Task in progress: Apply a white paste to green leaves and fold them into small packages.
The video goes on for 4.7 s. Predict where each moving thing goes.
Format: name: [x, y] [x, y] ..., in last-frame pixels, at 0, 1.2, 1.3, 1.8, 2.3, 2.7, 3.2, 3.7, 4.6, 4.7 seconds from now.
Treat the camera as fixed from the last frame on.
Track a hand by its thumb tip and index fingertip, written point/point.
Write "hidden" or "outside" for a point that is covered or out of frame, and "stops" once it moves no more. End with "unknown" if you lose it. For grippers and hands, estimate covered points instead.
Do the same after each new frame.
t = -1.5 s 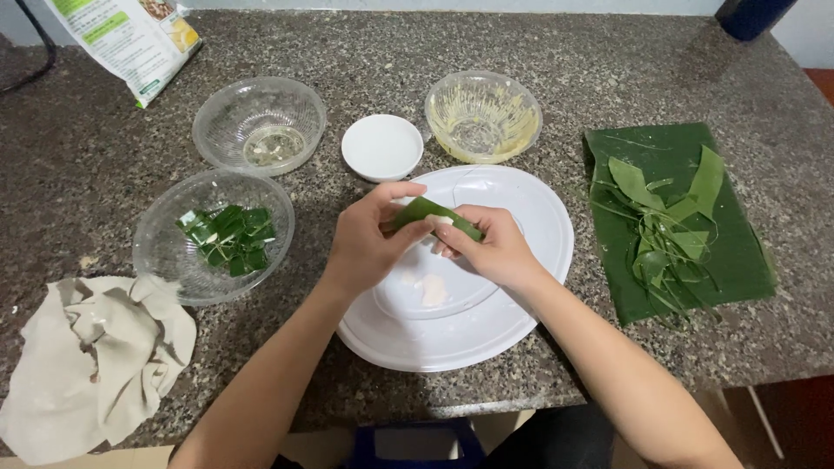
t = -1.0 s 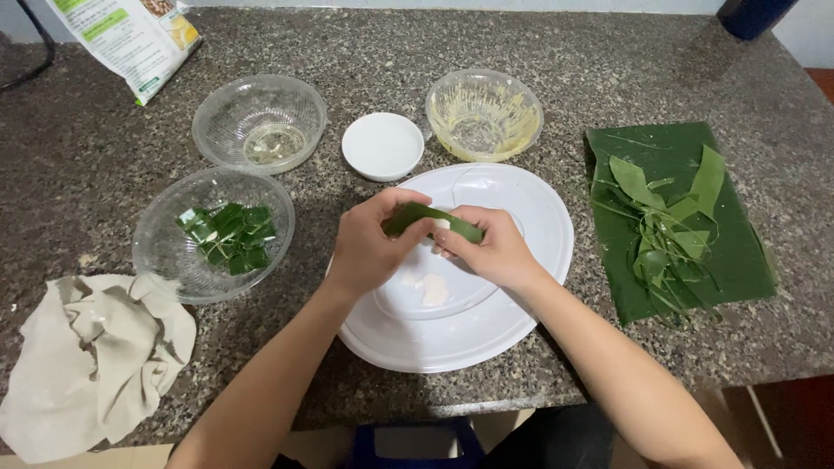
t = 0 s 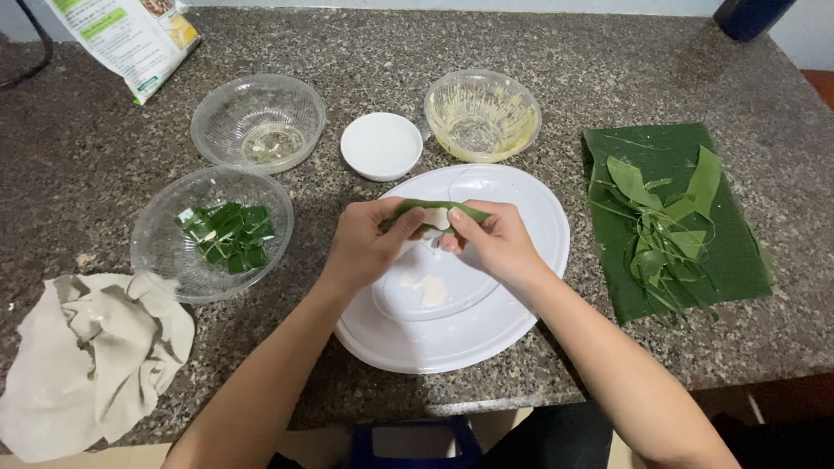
small green leaf piece with white paste: [435, 214] [445, 213] [445, 213] [439, 215] [444, 217] [443, 215] [439, 211] [436, 218] [453, 204] [448, 203]
left hand: [422, 215]/[428, 211] [427, 226]/[430, 217] [426, 223]/[427, 220] [416, 207]/[421, 210] [420, 210]/[427, 215] [414, 214]/[424, 207] [400, 212]/[423, 210] [410, 216]/[427, 216] [423, 225]/[430, 199] [415, 214]/[424, 200]
right hand: [453, 212]/[444, 231] [472, 196]/[448, 219] [473, 197]/[450, 220] [474, 196]/[449, 225] [457, 213]/[447, 222] [477, 196]/[453, 218] [457, 229]/[454, 187] [464, 217]/[464, 207] [477, 209]/[475, 193] [476, 217]/[475, 193]

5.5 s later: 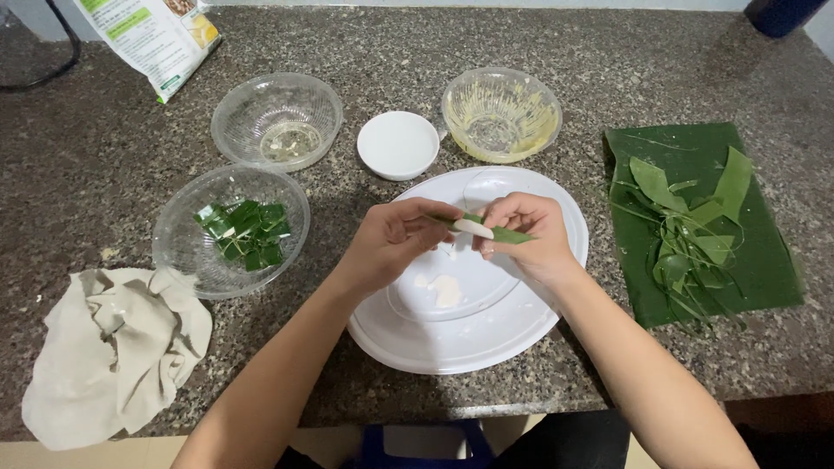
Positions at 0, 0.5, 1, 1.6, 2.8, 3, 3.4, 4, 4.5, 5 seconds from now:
small green leaf piece with white paste: [474, 229] [469, 223] [466, 254] [513, 167] [505, 203] [503, 202] [478, 217] [571, 139] [568, 149] [599, 139]
white plastic spoon: hidden hidden hidden [440, 244] [457, 204] [419, 205] [414, 146] [472, 129] [496, 150] [493, 148]
left hand: [445, 235]/[457, 215] [439, 223]/[451, 193] [442, 236]/[448, 197] [421, 255]/[417, 246] [418, 211]/[422, 202] [410, 199]/[407, 188] [395, 184]/[388, 161] [435, 139]/[445, 131] [465, 139]/[473, 137] [460, 140]/[469, 139]
right hand: [484, 239]/[490, 227] [481, 245]/[487, 217] [470, 251]/[481, 239] [513, 192]/[524, 185] [506, 213]/[525, 204] [513, 208]/[524, 204] [491, 217]/[503, 217] [560, 163]/[575, 171] [559, 166]/[573, 175] [587, 160]/[600, 165]

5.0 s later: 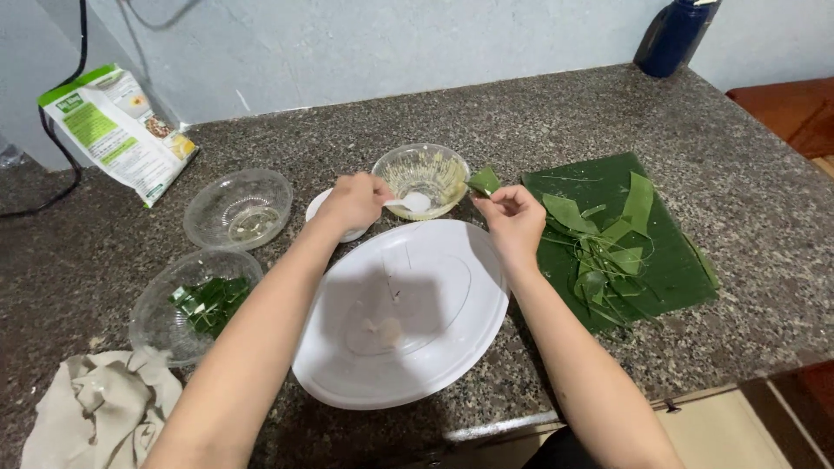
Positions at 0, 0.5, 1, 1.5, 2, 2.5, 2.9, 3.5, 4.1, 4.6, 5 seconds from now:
small green leaf piece with white paste: [483, 182] [491, 177] [502, 176] [501, 177] [502, 177] [462, 187] [406, 240] [399, 253] [384, 270] [363, 269] [360, 272]
white plastic spoon: [408, 202] [414, 186] [423, 189] [438, 188] [446, 187] [390, 176] [341, 245] [320, 251] [329, 282] stops
left hand: [379, 200]/[388, 199] [382, 195]/[396, 192] [399, 196]/[407, 180] [411, 193]/[414, 180] [417, 190]/[421, 180] [361, 208]/[361, 186] [294, 246]/[295, 241] [275, 252]/[281, 259] [346, 307]/[337, 247] [357, 291]/[357, 266] [354, 288]/[350, 270]
right hand: [480, 200]/[490, 202] [486, 193]/[497, 196] [495, 191]/[506, 194] [494, 191]/[504, 193] [494, 190]/[505, 194] [464, 207]/[472, 205] [422, 246]/[423, 239] [409, 258]/[414, 250] [394, 273]/[398, 265] [378, 290]/[385, 282] [373, 289]/[381, 265]

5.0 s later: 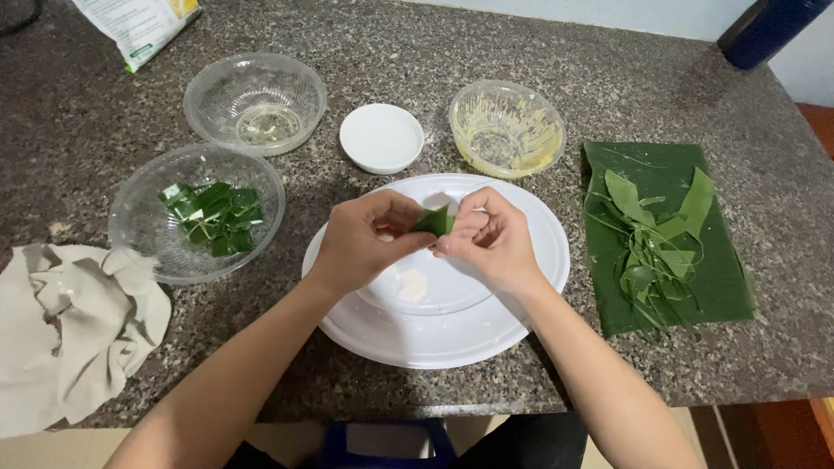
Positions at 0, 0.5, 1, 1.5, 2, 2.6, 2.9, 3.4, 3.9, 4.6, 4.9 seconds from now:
small green leaf piece with white paste: [434, 221] [445, 230] [438, 235] [441, 235] [445, 236] [442, 230] [463, 203] [469, 197] [456, 217] [445, 233] [490, 189]
left hand: [426, 240]/[423, 217] [426, 237]/[432, 219] [415, 235]/[429, 222] [431, 242]/[436, 225] [424, 234]/[436, 222] [421, 234]/[426, 220] [381, 229]/[382, 215] [386, 242]/[381, 233] [388, 193]/[387, 197] [406, 216]/[410, 215] [410, 282]/[424, 269]
right hand: [443, 245]/[459, 219] [450, 234]/[458, 212] [446, 243]/[448, 226] [454, 237]/[452, 236] [444, 249]/[446, 229] [447, 237]/[450, 228] [471, 211]/[475, 200] [476, 204]/[481, 195] [464, 222]/[468, 212] [457, 235]/[461, 229] [498, 196]/[503, 188]

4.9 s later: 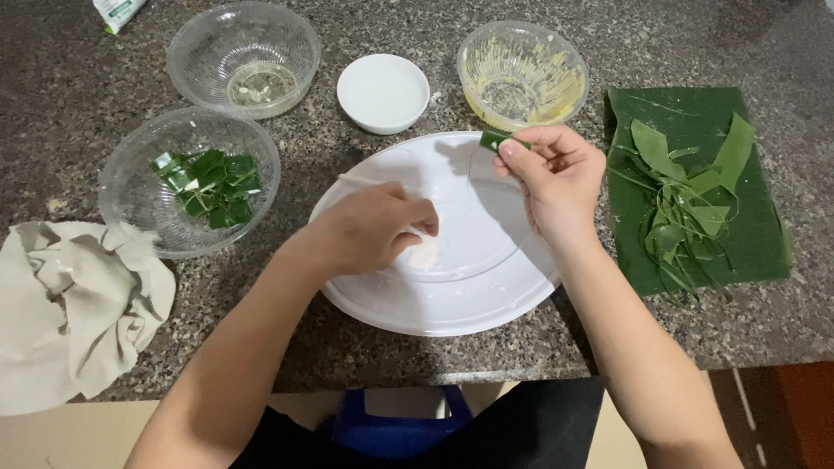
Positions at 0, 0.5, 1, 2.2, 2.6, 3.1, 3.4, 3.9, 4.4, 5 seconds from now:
small green leaf piece with white paste: [499, 141] [493, 145] [487, 153] [448, 191] [470, 173] [449, 214] [438, 217] [447, 183] [453, 201] [456, 202]
left hand: [414, 245]/[428, 231] [444, 264]/[447, 247] [446, 232]/[436, 223] [434, 216]/[417, 195] [460, 239]/[432, 222] [435, 204]/[416, 194] [427, 185]/[399, 184] [449, 210]/[420, 206] [446, 215]/[448, 202] [445, 207]/[430, 202]
right hand: [509, 147]/[514, 138] [503, 151]/[507, 142] [495, 158]/[502, 149] [462, 204]/[473, 201] [484, 180]/[497, 175] [464, 213]/[482, 209] [455, 220]/[473, 219] [459, 189]/[467, 187] [469, 200]/[477, 194] [454, 218]/[453, 202]

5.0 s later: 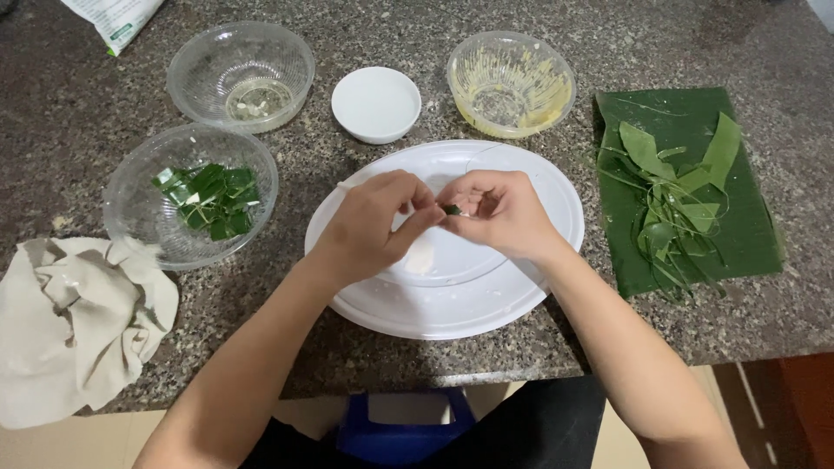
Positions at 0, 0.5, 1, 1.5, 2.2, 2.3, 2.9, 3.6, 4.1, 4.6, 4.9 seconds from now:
small green leaf piece with white paste: [450, 208] [449, 187] [433, 167] [446, 183] [415, 156] [414, 157] [419, 158] [445, 180] [446, 180] [436, 177] [434, 182]
left hand: [438, 214]/[424, 209] [443, 214]/[435, 203] [418, 188]/[420, 183] [436, 205]/[430, 196] [407, 175]/[403, 168] [408, 176]/[404, 168] [409, 178]/[408, 171] [430, 199]/[435, 201] [427, 201]/[428, 205] [431, 204]/[426, 196] [431, 209]/[423, 199]
right hand: [448, 224]/[447, 209] [458, 201]/[459, 179] [460, 198]/[452, 194] [464, 192]/[458, 192] [409, 264]/[397, 235] [405, 263]/[399, 224] [420, 241]/[431, 173] [452, 204]/[451, 184] [455, 199]/[455, 183] [459, 193]/[455, 187] [460, 190]/[453, 176]

